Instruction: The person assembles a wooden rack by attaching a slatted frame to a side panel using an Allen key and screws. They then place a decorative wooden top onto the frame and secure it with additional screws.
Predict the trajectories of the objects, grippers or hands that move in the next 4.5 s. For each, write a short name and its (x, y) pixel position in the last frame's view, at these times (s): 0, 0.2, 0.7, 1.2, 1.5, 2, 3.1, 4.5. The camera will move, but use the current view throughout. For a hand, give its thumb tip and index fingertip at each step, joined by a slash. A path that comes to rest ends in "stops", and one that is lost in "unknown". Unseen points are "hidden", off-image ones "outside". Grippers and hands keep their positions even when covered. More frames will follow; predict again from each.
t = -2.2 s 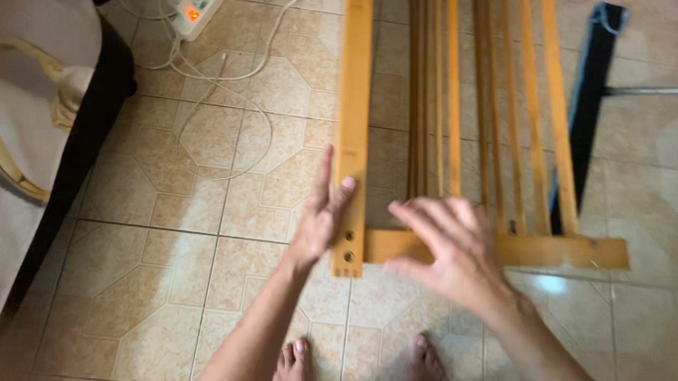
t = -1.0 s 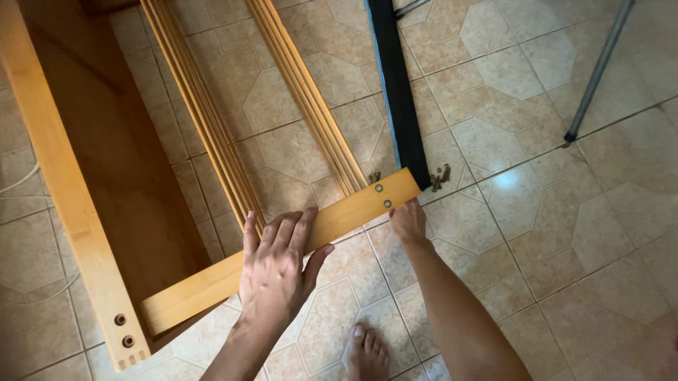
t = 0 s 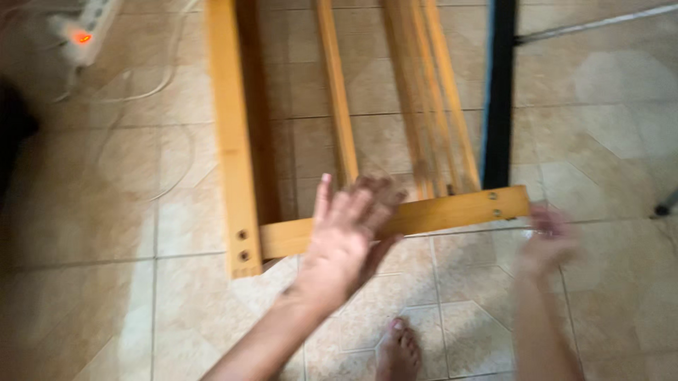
long metal screw: hidden hidden (280, 232) (258, 238) (258, 238) (245, 240) (264, 237) (238, 237)
silver Allen key: hidden hidden (309, 265) (293, 262) (290, 242) (284, 206) hidden hidden
left hand: (393, 235)/(394, 190) (284, 250)/(272, 194) (237, 289)/(225, 228) (231, 268)/(223, 239) (230, 259)/(221, 240) (229, 258)/(219, 241) (231, 251)/(223, 239) (424, 195)/(421, 185)
right hand: (551, 210)/(551, 206) (531, 193)/(536, 188) (277, 238)/(273, 229) (254, 240)/(253, 234) (251, 240)/(253, 236) (278, 218)/(258, 204) (269, 246)/(263, 228) (450, 205)/(454, 204)

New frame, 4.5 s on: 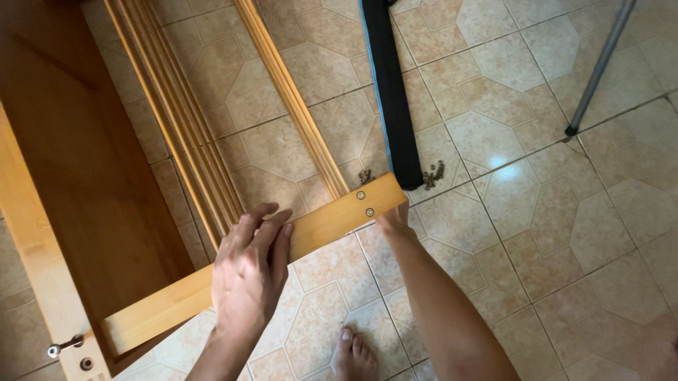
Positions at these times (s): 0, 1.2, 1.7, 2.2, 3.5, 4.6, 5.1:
long metal screw: (65, 346) (65, 346) (65, 346) (65, 346) hidden (81, 351) (60, 369)
silver Allen key: hidden (168, 351) (59, 343) (38, 376) outside (70, 352) outside
left hand: (287, 227)/(283, 214) outside outside outside outside outside/(34, 355) outside/(38, 352)
right hand: (366, 189)/(371, 185) (152, 368)/(150, 359) (52, 368)/(52, 336) (49, 373)/(34, 367) outside (78, 344)/(57, 340) outside

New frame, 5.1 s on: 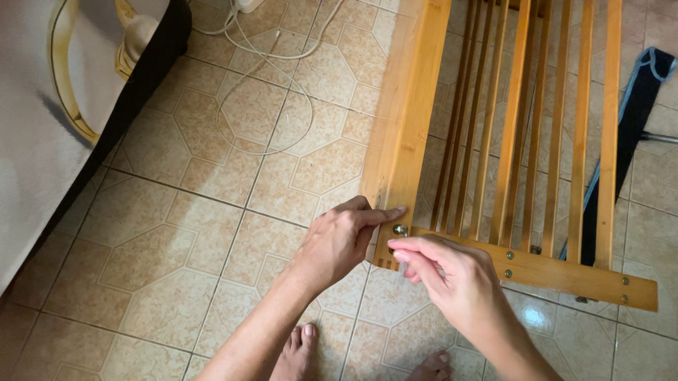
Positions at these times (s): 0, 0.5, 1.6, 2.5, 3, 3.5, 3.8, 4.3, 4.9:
long metal screw: (399, 230) (397, 229) hidden (426, 236) (432, 207) (436, 215) (442, 211) stops
long metal screw: hidden hidden hidden (377, 211) (382, 189) stops
silver Allen key: (406, 257) (392, 198) (430, 222) (453, 260) (447, 233) (455, 240) (461, 236) stops
wooden top panel: (410, 95) (410, 95) (410, 95) (410, 95) (415, 104) stops
left hand: (381, 228)/(402, 210) (374, 226)/(396, 215) (394, 226)/(405, 211) (355, 215)/(364, 214) (376, 184)/(386, 173) (423, 204)/(378, 154) (419, 203)/(377, 154) (411, 188)/(383, 158) (407, 187)/(382, 158)
right hand: (406, 259)/(396, 242) (395, 215)/(390, 193) (421, 229)/(424, 212) (445, 234)/(447, 225) (447, 217)/(453, 214) (445, 224)/(453, 212) (447, 221)/(460, 213) (449, 218)/(462, 210) (449, 214)/(461, 207)

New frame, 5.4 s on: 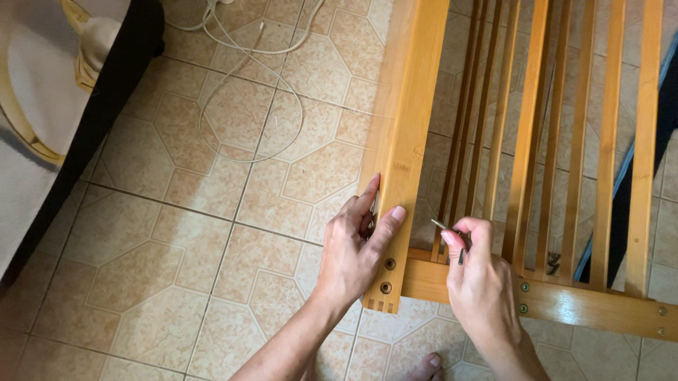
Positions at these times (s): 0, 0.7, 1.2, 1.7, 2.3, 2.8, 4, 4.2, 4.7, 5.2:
long metal screw: (442, 226) (398, 278) (393, 281) (388, 283) (390, 284) (387, 284) (384, 283) stops
silver Allen key: (462, 254) (427, 312) (405, 315) hidden hidden (438, 286) (401, 305) (393, 301) (395, 296) (387, 326)
wooden top panel: (408, 116) (405, 119) (402, 121) (396, 128) stops
left hand: (401, 212)/(372, 176) (400, 214)/(373, 177) (400, 214)/(371, 177) (400, 212)/(371, 176) (404, 213)/(374, 176) (388, 248)/(368, 198) (391, 298)/(388, 277) (391, 294)/(386, 274) (384, 289)/(385, 272) (382, 291)/(387, 271)
right hand: (450, 238)/(463, 231) (428, 302)/(420, 282) (416, 305)/(395, 283) (410, 304)/(407, 269) (398, 299)/(401, 284) (455, 295)/(450, 271) (411, 291)/(402, 284) (404, 293)/(400, 287) (386, 308)/(390, 285) (390, 334)/(372, 301)

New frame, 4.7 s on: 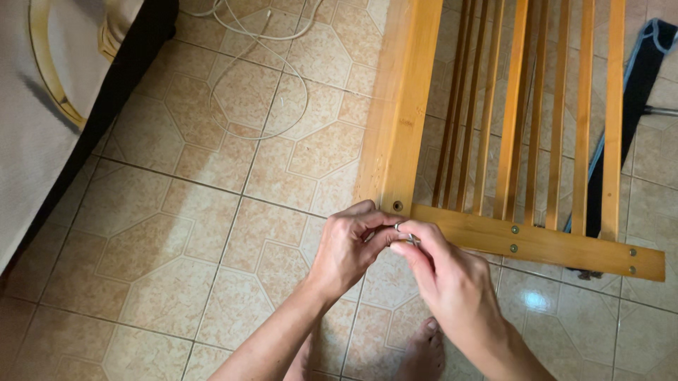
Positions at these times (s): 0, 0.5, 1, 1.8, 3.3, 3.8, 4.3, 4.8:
silver Allen key: (410, 239) (404, 265) (402, 265) (397, 265) (414, 181) (410, 233) (413, 194) (407, 239)
left hand: (399, 235)/(400, 222) (398, 238)/(402, 220) (401, 261)/(398, 199) (393, 259)/(397, 197) (402, 250)/(395, 192) (400, 254)/(398, 199) (402, 255)/(394, 201) (400, 251)/(399, 196)
right hand: (402, 251)/(405, 230) (407, 271)/(389, 245) (396, 216)/(389, 195) (406, 262)/(387, 241) (401, 182)/(407, 174) (410, 257)/(407, 231) (399, 201)/(402, 184) (390, 269)/(388, 241)

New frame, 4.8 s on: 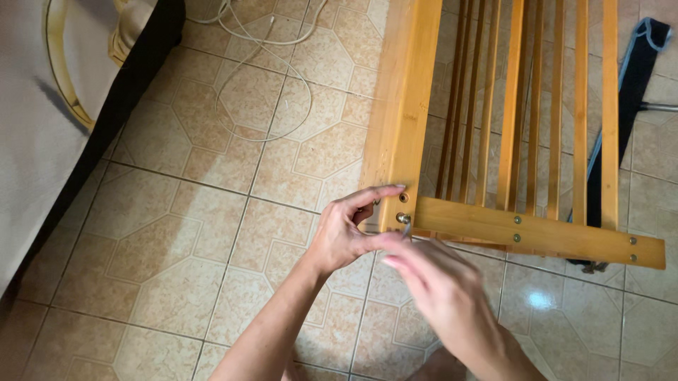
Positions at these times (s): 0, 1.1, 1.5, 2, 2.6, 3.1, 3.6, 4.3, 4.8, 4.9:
silver Allen key: (407, 232) (385, 223) (412, 235) (387, 232) (387, 204) (384, 230) (414, 213) (411, 187) (413, 209) (419, 223)
right hand: (392, 262)/(389, 234) (397, 247)/(390, 235) (423, 257)/(415, 245) (411, 252)/(405, 236) (429, 231)/(396, 211) (430, 233)/(402, 226) (441, 218)/(413, 204) (435, 224)/(408, 211) (445, 224)/(418, 206) (447, 228)/(423, 216)

